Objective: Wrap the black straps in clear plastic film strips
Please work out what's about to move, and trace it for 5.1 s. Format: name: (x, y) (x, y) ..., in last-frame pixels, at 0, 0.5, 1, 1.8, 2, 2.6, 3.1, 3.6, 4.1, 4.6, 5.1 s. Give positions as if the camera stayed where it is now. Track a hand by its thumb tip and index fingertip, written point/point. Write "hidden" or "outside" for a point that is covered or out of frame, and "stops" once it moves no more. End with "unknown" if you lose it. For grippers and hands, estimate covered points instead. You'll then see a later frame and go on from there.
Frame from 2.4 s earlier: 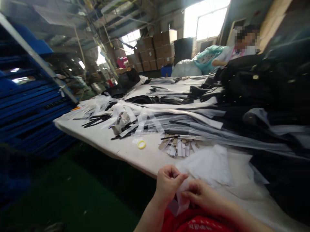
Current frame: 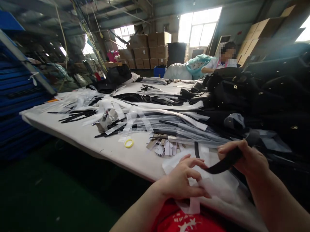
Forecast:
clear plastic film sleeve: (194, 198) (187, 192) (178, 190) (172, 192) (170, 195) (179, 178) (178, 177) (179, 189) (217, 128) (221, 143) (221, 143)
black strap: (229, 160) (213, 160) (209, 159) (211, 161) (205, 155) (204, 156) (200, 154) (193, 162) (212, 129) (208, 141) (208, 141)
left hand: (209, 201)/(205, 193) (196, 201)/(181, 194) (186, 187)/(176, 187) (185, 180)/(184, 185) (184, 176)/(181, 186) (181, 166)/(178, 179) (185, 163)/(181, 176) (198, 162)/(193, 164) (161, 131)/(163, 129) (207, 171)/(207, 166) (206, 156)/(206, 162)
right hand: (240, 141)/(219, 151) (223, 145)/(213, 144) (195, 158)/(190, 162) (191, 167)/(182, 169) (198, 153)/(186, 154) (194, 153)/(182, 151) (206, 142)/(192, 142) (198, 155)/(187, 154) (306, 116)/(289, 118) (272, 155)/(266, 153) (237, 165)/(230, 161)

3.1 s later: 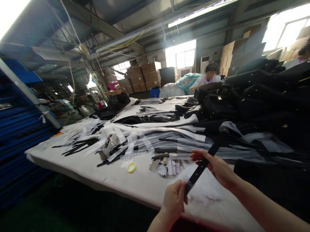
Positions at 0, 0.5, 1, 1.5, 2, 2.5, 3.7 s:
clear plastic film sleeve: (183, 197) (183, 210) (209, 139) (219, 152) (219, 152) (219, 152) hidden
black strap: (201, 168) (195, 178) (206, 140) (208, 153) (208, 153) (208, 153) hidden
clear plastic film sleeve: hidden hidden hidden (207, 170) (209, 173) (207, 174) outside
left hand: (186, 180)/(186, 196) (197, 176)/(196, 180) (160, 150)/(162, 147) (214, 187)/(214, 181) (209, 169)/(211, 176) (212, 180)/(203, 165) (91, 228)/outside
right hand: (200, 154)/(189, 156) (195, 169)/(186, 169) (278, 117)/(266, 120) (269, 157)/(265, 156) (238, 174)/(233, 171) (205, 174)/(205, 183) (203, 173)/(206, 159)

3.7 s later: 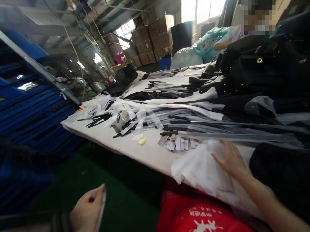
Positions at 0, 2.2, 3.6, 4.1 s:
clear plastic film sleeve: (101, 209) (185, 175) (172, 210) (170, 206)
black strap: hidden (196, 131) (208, 140) (202, 139)
left hand: (111, 182)/(110, 185) (190, 176)/(181, 179) (186, 188)/(179, 188) (185, 178)/(184, 188)
right hand: (214, 152)/(220, 139) (187, 171)/(180, 162) (193, 165)/(189, 165) (187, 167)/(182, 166)

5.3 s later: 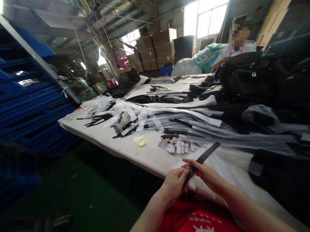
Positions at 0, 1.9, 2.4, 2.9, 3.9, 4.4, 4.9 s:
clear plastic film sleeve: (178, 188) (231, 138) hidden hidden hidden hidden hidden
black strap: (194, 168) (220, 138) hidden hidden hidden hidden hidden
clear plastic film sleeve: hidden hidden hidden hidden (258, 223) (225, 175) (177, 172)
left hand: (187, 170)/(187, 183) (174, 150)/(174, 144) (143, 146)/(141, 144) (148, 143)/(143, 138) (249, 210)/(246, 211) (202, 156)/(199, 158) (169, 173)/(166, 176)

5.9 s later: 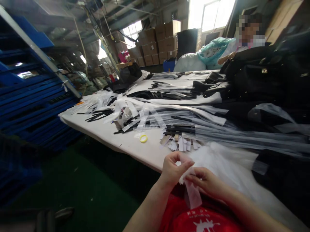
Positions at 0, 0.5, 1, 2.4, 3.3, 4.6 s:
clear plastic film sleeve: (192, 192) (181, 171) (184, 170) (196, 197) (187, 194) (171, 182)
black strap: hidden hidden (239, 127) (218, 153) (222, 156) (198, 150)
left hand: (193, 163)/(188, 164) (186, 162)/(179, 169) (188, 164)/(181, 171) (200, 190)/(191, 190) (189, 186)/(183, 184) (178, 167)/(176, 178)
right hand: (185, 177)/(185, 185) (213, 134)/(210, 134) (234, 127)/(236, 128) unknown

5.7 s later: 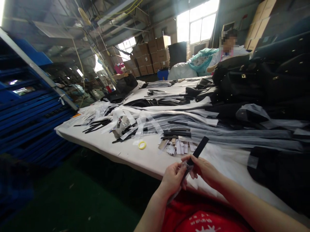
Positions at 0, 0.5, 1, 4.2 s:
clear plastic film sleeve: (178, 186) (217, 147) (245, 140) hidden
black strap: (190, 164) (217, 147) (235, 140) hidden
left hand: (187, 166)/(187, 172) (172, 167)/(168, 170) (191, 143)/(190, 137) (163, 178)/(164, 183)
right hand: (190, 156)/(182, 162) (301, 111)/(285, 114) unknown

